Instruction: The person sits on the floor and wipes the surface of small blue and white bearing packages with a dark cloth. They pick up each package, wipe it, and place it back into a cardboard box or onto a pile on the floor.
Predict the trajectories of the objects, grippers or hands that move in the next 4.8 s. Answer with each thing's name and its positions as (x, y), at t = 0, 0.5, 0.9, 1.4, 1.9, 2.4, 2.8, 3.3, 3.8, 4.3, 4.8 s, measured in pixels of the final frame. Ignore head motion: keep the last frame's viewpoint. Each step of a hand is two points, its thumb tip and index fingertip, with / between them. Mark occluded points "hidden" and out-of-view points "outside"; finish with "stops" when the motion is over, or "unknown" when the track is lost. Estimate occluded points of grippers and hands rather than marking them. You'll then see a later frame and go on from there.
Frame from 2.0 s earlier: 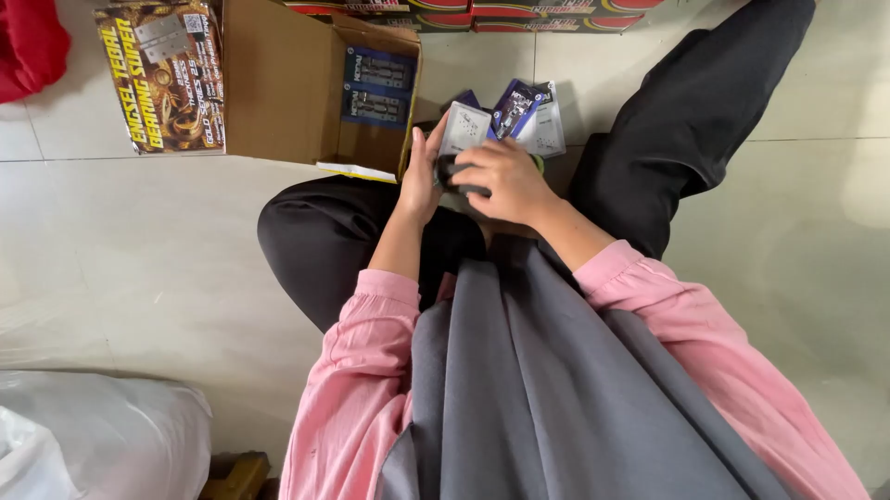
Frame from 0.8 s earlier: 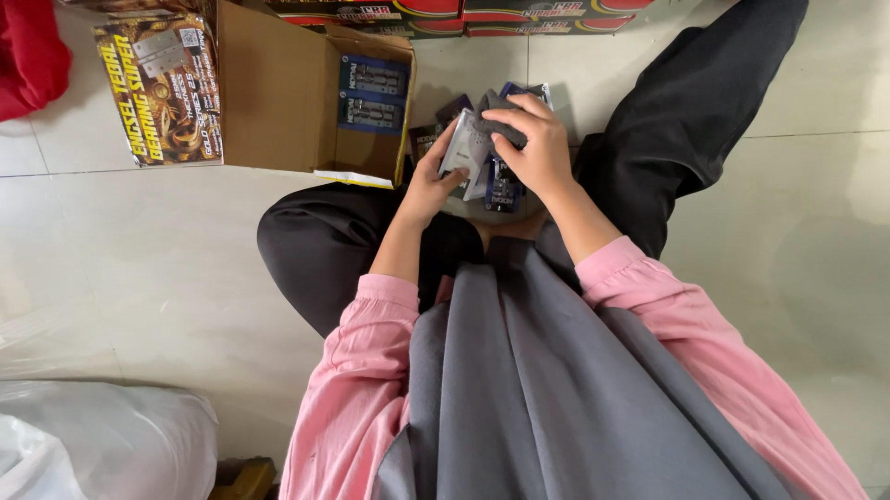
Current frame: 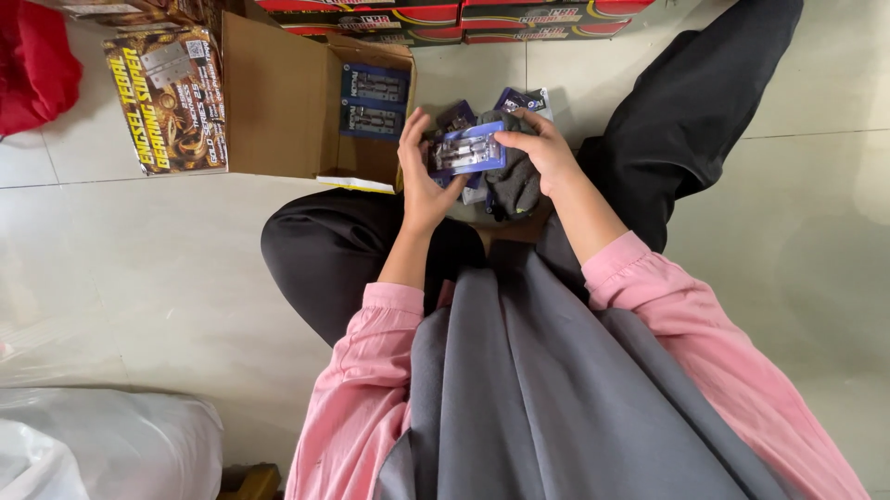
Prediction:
dark gray cloth: (513, 178) (502, 179) (494, 142) (477, 169) (504, 137) (488, 143) (499, 133) (482, 140) (484, 145) (510, 140) (484, 156)
blue and white Kodai package: (469, 149) (436, 141) (435, 146) (444, 152) (452, 157) (460, 165) (469, 169) (463, 173) (463, 179) (452, 172) (464, 190)
left hand: (467, 167)/(425, 113) (426, 145)/(425, 132) (419, 143)/(427, 133) (424, 147)/(433, 134) (441, 150)/(452, 140) (443, 154)/(456, 145) (457, 158)/(467, 150) (451, 160)/(458, 154) (451, 161)/(460, 156) (437, 157)/(448, 154) (458, 174)/(466, 169)
right hand: (489, 139)/(504, 130) (464, 168)/(477, 151) (476, 152)/(472, 134) (466, 174)/(457, 167) (492, 144)/(483, 133) (488, 155)/(478, 148) (499, 144)/(488, 135) (484, 153)/(471, 143) (493, 157)/(481, 153) (515, 147)/(504, 138) (492, 163)/(481, 161)

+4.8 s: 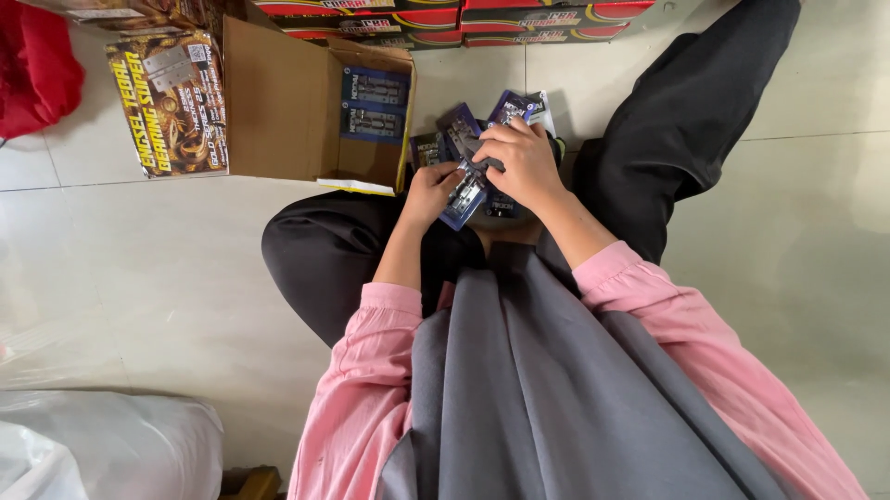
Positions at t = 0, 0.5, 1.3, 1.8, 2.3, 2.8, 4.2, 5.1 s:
dark gray cloth: (485, 156) (487, 143) (502, 136) (482, 143) (481, 155) (473, 185) (473, 158) (485, 136)
blue and white Kodai package: (464, 190) (464, 185) (461, 176) (455, 157) (455, 156) (439, 145) (453, 132) (464, 140)
left hand: (459, 174)/(467, 170) (452, 169)/(462, 165) (445, 164)/(458, 163) (440, 151)/(443, 153) (446, 153)/(444, 151) (424, 154)/(378, 116) (446, 165)/(425, 138) (454, 170)/(440, 123)
right hand: (493, 163)/(482, 161) (499, 156)/(487, 153) (503, 147)/(492, 140) (489, 162)/(478, 153) (484, 164)/(474, 158) (474, 192)/(455, 173) (478, 165)/(460, 144) (491, 147)/(473, 126)

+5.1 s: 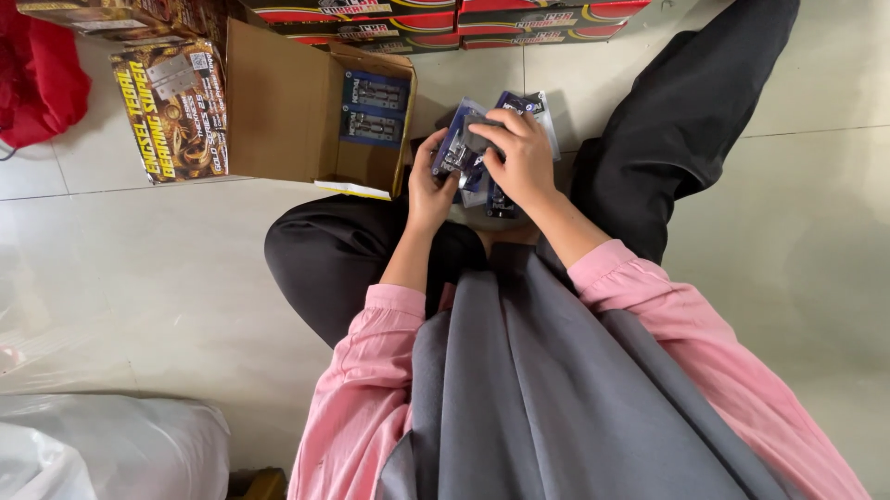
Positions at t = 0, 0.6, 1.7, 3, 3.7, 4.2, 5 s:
dark gray cloth: (484, 139) (508, 127) (504, 136) (477, 165) (486, 146) (502, 166) (493, 168)
blue and white Kodai package: (463, 143) (460, 143) (468, 150) (457, 141) (457, 153) (387, 142) (366, 149)
left hand: (454, 173)/(439, 127) (451, 171)/(442, 127) (449, 176)/(453, 136) (449, 164)/(462, 169) (437, 163)/(454, 168) (359, 154)/(354, 175) (343, 155)/(336, 138)
right hand: (490, 149)/(472, 129) (514, 135)/(498, 113) (512, 139)/(487, 123) (485, 161)/(465, 147) (491, 155)/(475, 142) (505, 141)/(491, 123) (494, 143)/(481, 125)

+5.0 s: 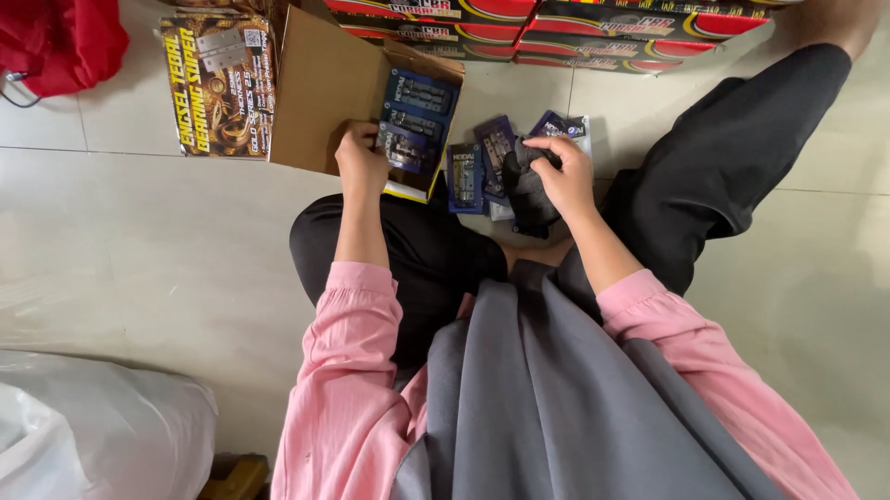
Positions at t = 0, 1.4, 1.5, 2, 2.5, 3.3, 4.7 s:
dark gray cloth: (530, 185) (529, 188) (529, 188) (576, 183) (569, 181) (580, 176) (594, 166)
blue and white Kodai package: (403, 147) (403, 162) (402, 164) (423, 152) stops
left hand: (378, 149)/(372, 131) (407, 172)/(409, 175) (411, 178)/(408, 181) (391, 193)/(342, 154) (376, 191)/(321, 143) (395, 176)/(394, 177) (460, 210)/(450, 173)
right hand: (535, 161)/(525, 141) (532, 164)/(522, 143) (534, 164)/(522, 142) (589, 125)/(591, 138) (588, 135)/(578, 133) (600, 135)/(599, 145) (626, 128)/(619, 140)

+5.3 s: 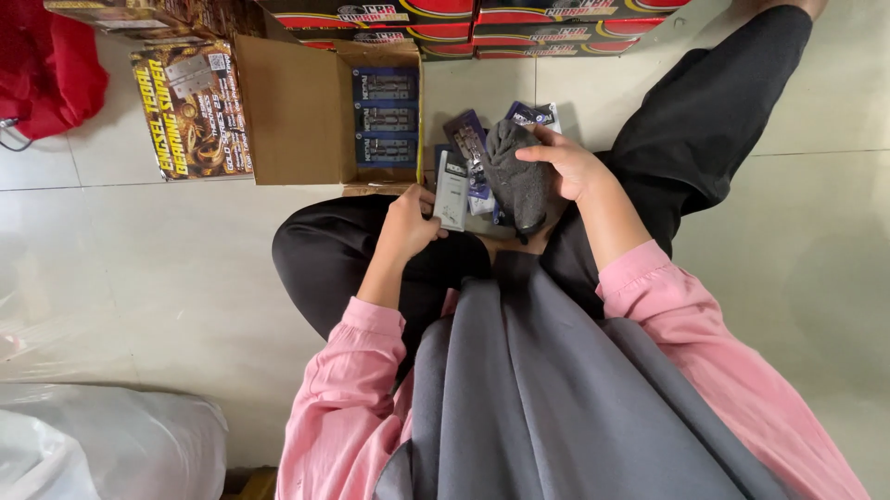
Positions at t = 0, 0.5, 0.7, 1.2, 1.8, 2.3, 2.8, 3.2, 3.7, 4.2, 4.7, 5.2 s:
dark gray cloth: (517, 172) (509, 191) (509, 198) (519, 158) (461, 179) (456, 182) (456, 183) (483, 158) (494, 147) (483, 158) (482, 155) (474, 169)
blue and white Kodai package: (451, 189) (471, 148) (462, 168) (451, 163) (452, 162) (451, 163) (452, 165) (455, 170) (462, 175) (463, 180) (461, 178) (460, 168)
left hand: (436, 222)/(435, 204) (453, 181)/(455, 153) (458, 169)/(460, 158) (450, 171)/(448, 143) (434, 180)/(437, 137) (433, 183)/(441, 136) (430, 184)/(438, 139) (435, 186)/(445, 140) (442, 196)/(457, 148) (446, 199)/(463, 156) (445, 195)/(460, 150) (447, 185)/(450, 139)
right hand: (513, 155)/(512, 133) (488, 162)/(492, 146) (474, 182)/(479, 163) (517, 139)/(524, 126) (476, 187)/(445, 179) (473, 195)/(443, 185) (473, 197)/(444, 188) (495, 166)/(468, 143) (506, 155)/(483, 130) (495, 167)/(468, 146) (494, 165)/(467, 142) (486, 175)/(461, 157)

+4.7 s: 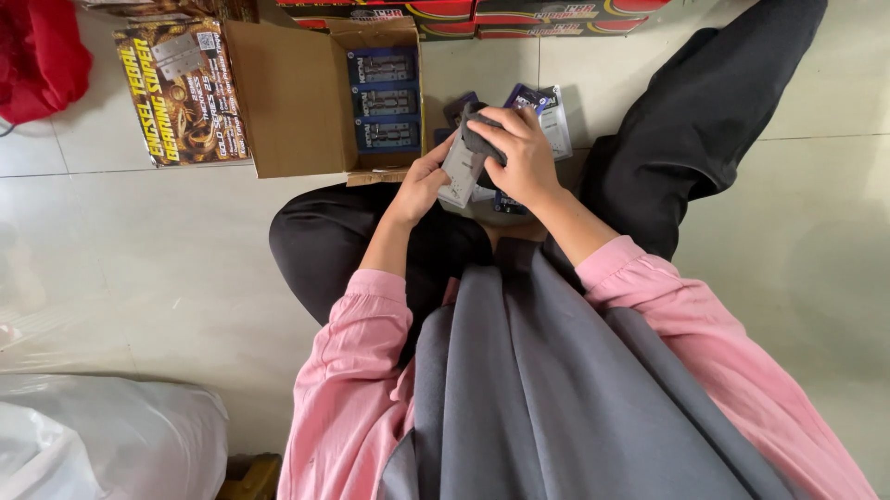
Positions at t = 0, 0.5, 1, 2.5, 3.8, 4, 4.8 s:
dark gray cloth: (485, 139) (477, 153) (468, 161) (454, 173) (497, 129) (479, 158) (477, 147)
blue and white Kodai package: (463, 162) (462, 153) (455, 145) (435, 131) (470, 158) (462, 151) (470, 164)
left hand: (446, 180)/(462, 134) (448, 170)/(452, 122) (439, 147)/(442, 119) (429, 150)/(417, 113) (461, 169)/(457, 129) (454, 163)/(449, 123) (460, 181)/(463, 129)
right hand: (497, 150)/(471, 125) (489, 160)/(464, 141) (484, 171)/(455, 159) (477, 176)/(448, 180) (509, 139)/(485, 130) (490, 165)/(471, 164) (493, 160)/(470, 152)

